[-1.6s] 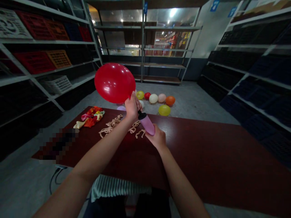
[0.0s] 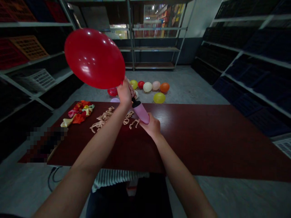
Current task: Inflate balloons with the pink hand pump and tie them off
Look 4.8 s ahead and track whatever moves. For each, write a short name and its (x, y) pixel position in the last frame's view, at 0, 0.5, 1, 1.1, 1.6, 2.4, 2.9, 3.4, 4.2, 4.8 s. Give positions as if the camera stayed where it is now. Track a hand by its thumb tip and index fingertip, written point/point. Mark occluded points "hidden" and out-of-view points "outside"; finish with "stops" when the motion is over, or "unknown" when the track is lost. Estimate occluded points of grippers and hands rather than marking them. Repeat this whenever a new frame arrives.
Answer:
large red balloon: (95, 59) (36, 66) outside outside (58, 16) (68, 84) outside (22, 27) (34, 57) outside
pink hand pump: (140, 111) (133, 114) (126, 119) (128, 119) (140, 111) (133, 117) (128, 121) (136, 115) (133, 115) (127, 121)
left hand: (123, 72)/(127, 87) (96, 77)/(103, 91) (46, 66)/(51, 85) (47, 61)/(53, 80) (104, 48)/(107, 66) (107, 91)/(108, 101) (52, 71)/(71, 90) (97, 65)/(106, 81) (101, 78)/(111, 94) (40, 61)/(57, 84)
right hand: (140, 120)/(144, 116) (136, 122)/(140, 115) (135, 125)/(138, 117) (135, 124)/(139, 118) (140, 120)/(145, 116) (137, 124)/(142, 117) (136, 125)/(139, 119) (138, 124)/(142, 119) (137, 124)/(141, 118) (135, 126)/(139, 119)

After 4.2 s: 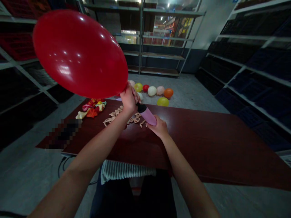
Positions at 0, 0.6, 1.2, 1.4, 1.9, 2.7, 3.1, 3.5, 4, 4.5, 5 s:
large red balloon: (80, 54) outside (113, 43) (125, 59) (79, 48) (73, 63) (111, 77) (99, 92) (91, 86) (88, 94) (87, 89)
pink hand pump: (146, 114) (142, 118) (152, 112) (153, 113) (146, 115) (146, 116) (149, 114) (142, 115) (156, 125) (158, 120) (141, 113)
left hand: (126, 76)/(132, 92) (83, 57)/(91, 78) (139, 70)/(139, 82) (145, 78)/(145, 90) (124, 74)/(127, 91) (111, 69)/(116, 84) (135, 82)/(137, 96) (121, 91)/(124, 101) (113, 87)/(117, 98) (106, 88)/(114, 99) (104, 89)/(116, 98)
right hand: (147, 123)/(150, 118) (145, 125)/(149, 119) (149, 121)/(153, 118) (149, 120)/(154, 118) (147, 123)/(150, 118) (147, 124)/(150, 119) (150, 122)/(153, 119) (146, 122)/(149, 116) (162, 134)/(164, 125) (166, 126)/(169, 117) (144, 119)/(150, 111)

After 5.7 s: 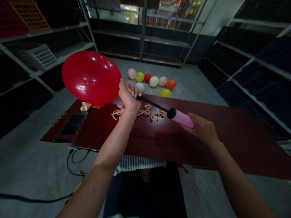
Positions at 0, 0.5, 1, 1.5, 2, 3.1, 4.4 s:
large red balloon: (92, 78) (84, 70) (92, 75) (86, 79) (91, 80) (81, 77) (77, 79)
pink hand pump: (180, 117) (173, 112) (157, 106) (163, 110) (179, 116) (160, 106) (152, 103)
right hand: (182, 123)/(185, 114) (175, 120)/(176, 111) (158, 114)/(160, 105) (165, 118)/(165, 109) (181, 124)/(181, 114) (161, 115)/(162, 106) (155, 111)/(159, 102)

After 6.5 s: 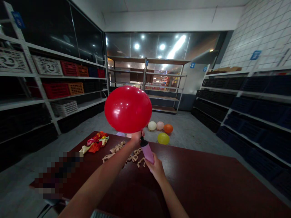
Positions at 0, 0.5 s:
large red balloon: (128, 109) (114, 99)
left hand: (143, 124)/(140, 130) (134, 105)/(135, 116)

